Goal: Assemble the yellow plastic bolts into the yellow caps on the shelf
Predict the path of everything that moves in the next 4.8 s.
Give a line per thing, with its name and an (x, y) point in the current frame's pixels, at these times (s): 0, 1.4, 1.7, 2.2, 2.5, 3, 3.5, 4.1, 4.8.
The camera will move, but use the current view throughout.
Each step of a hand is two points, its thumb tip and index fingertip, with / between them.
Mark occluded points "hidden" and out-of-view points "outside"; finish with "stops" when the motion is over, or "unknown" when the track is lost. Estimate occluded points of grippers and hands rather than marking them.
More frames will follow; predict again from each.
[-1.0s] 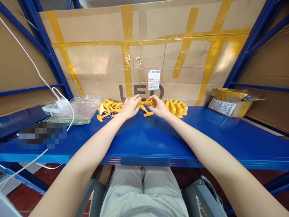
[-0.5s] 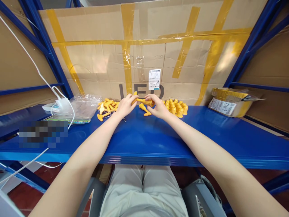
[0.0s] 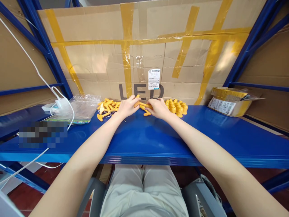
yellow T-handle corkscrew bolt: (138, 102) (137, 102) (137, 103) (137, 103) (135, 102) (123, 96) (113, 95) (110, 96) (112, 95)
yellow plastic cap: (148, 106) (148, 104) (148, 104) (149, 105) (150, 104) (157, 110) (164, 114) hidden hidden
left hand: (138, 104)/(140, 100) (137, 104)/(138, 100) (137, 104)/(138, 100) (136, 105)/(137, 100) (135, 104)/(136, 100) (122, 99)/(124, 96) (119, 102)/(118, 92) (117, 104)/(115, 98) (116, 103)/(116, 96)
right hand: (146, 108)/(147, 107) (149, 105)/(145, 103) (147, 106)/(145, 104) (147, 106)/(145, 104) (151, 105)/(148, 104) (157, 107)/(156, 107) (164, 115)/(163, 113) (160, 108)/(159, 104) (150, 115)/(147, 113)

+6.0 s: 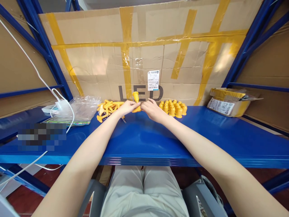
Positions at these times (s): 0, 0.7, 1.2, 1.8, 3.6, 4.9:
yellow plastic cap: (136, 97) (145, 106) (147, 105) (147, 105) (154, 113) (154, 112)
left hand: (142, 103)/(134, 109) (138, 106)/(139, 106) (136, 106)/(140, 99) (139, 110)/(140, 106) unknown
right hand: (145, 108)/(140, 111) (144, 108)/(143, 104) (147, 106)/(147, 105) (153, 103)/(147, 103) (161, 113)/(159, 112) (153, 113)/(154, 113)

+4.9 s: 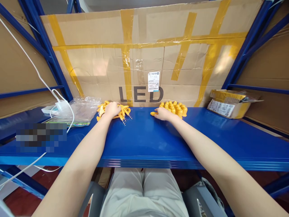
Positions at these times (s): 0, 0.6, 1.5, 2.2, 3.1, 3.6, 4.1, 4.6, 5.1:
yellow T-handle corkscrew bolt: hidden hidden hidden hidden hidden (127, 105) (131, 110) stops
left hand: (119, 107)/(120, 104) (119, 107)/(121, 105) (130, 111)/(130, 107) (124, 109)/(124, 109) (120, 109)/(122, 107) (127, 102)/(131, 103) (130, 103)/(134, 102) (129, 105)/(133, 103) (130, 107)/(133, 105)
right hand: (154, 114)/(154, 114) (154, 116)/(155, 111) (150, 116)/(150, 118) (150, 116)/(150, 117) (150, 117)/(149, 115) (150, 116)/(148, 117) (151, 117)/(147, 118) (152, 113)/(153, 106) (152, 116)/(152, 113)

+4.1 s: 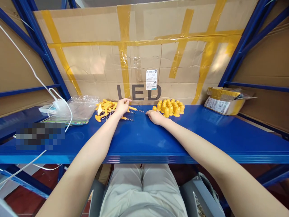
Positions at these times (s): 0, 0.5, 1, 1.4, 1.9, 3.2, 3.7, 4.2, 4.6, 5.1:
yellow plastic cap: (154, 108) (154, 108) (152, 111) (148, 113) (149, 113) (147, 112) stops
yellow T-handle corkscrew bolt: (130, 108) (131, 108) (132, 109) (132, 111) (132, 111) (135, 112) stops
left hand: (129, 100)/(132, 100) (127, 102)/(131, 101) (129, 105)/(132, 102) (131, 106)/(133, 105) (130, 106)/(132, 105) (134, 115)/(134, 114) (137, 117)/(136, 114) stops
right hand: (150, 114)/(145, 115) (151, 110)/(152, 103) (151, 113)/(151, 111) (151, 114)/(147, 112) stops

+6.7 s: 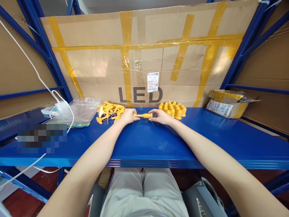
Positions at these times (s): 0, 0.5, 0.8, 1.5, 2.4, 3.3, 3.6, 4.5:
yellow plastic cap: (148, 116) (148, 116) (151, 110) (157, 108) (160, 108) (160, 108) hidden hidden
yellow T-handle corkscrew bolt: (137, 115) (137, 115) (140, 108) (150, 108) (155, 107) stops
yellow T-handle corkscrew bolt: hidden hidden hidden hidden hidden (126, 115) (135, 116) (139, 116)
left hand: (140, 119)/(136, 116) (140, 119)/(136, 116) (139, 116)/(135, 102) (137, 114)/(135, 105) (137, 115)/(137, 113) (127, 120)/(127, 118) (134, 117)/(135, 116) (143, 117)/(139, 116)
right hand: (149, 120)/(148, 114) (149, 121)/(146, 113) (150, 113)/(149, 107) (156, 114)/(153, 115) (168, 109)/(167, 108) (153, 121)/(155, 118) (157, 120)/(155, 116) (152, 120)/(149, 115)

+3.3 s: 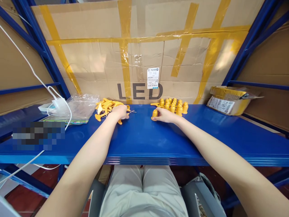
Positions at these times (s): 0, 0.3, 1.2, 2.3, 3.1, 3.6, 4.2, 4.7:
yellow T-handle corkscrew bolt: (126, 112) (134, 113) (138, 113) stops
left hand: (126, 117)/(126, 115) (133, 114)/(135, 113) (142, 114)/(139, 113) (138, 116)/(137, 113) (139, 116)/(138, 114) (139, 116)/(138, 114) (139, 116)/(138, 113) (142, 116)/(137, 113)
right hand: (153, 118)/(155, 115) (157, 117)/(154, 113) (152, 117)/(148, 112) (152, 105)/(156, 117) (153, 105)/(154, 117) (153, 106)/(155, 118) (151, 115)/(154, 113) (151, 112)/(154, 115)

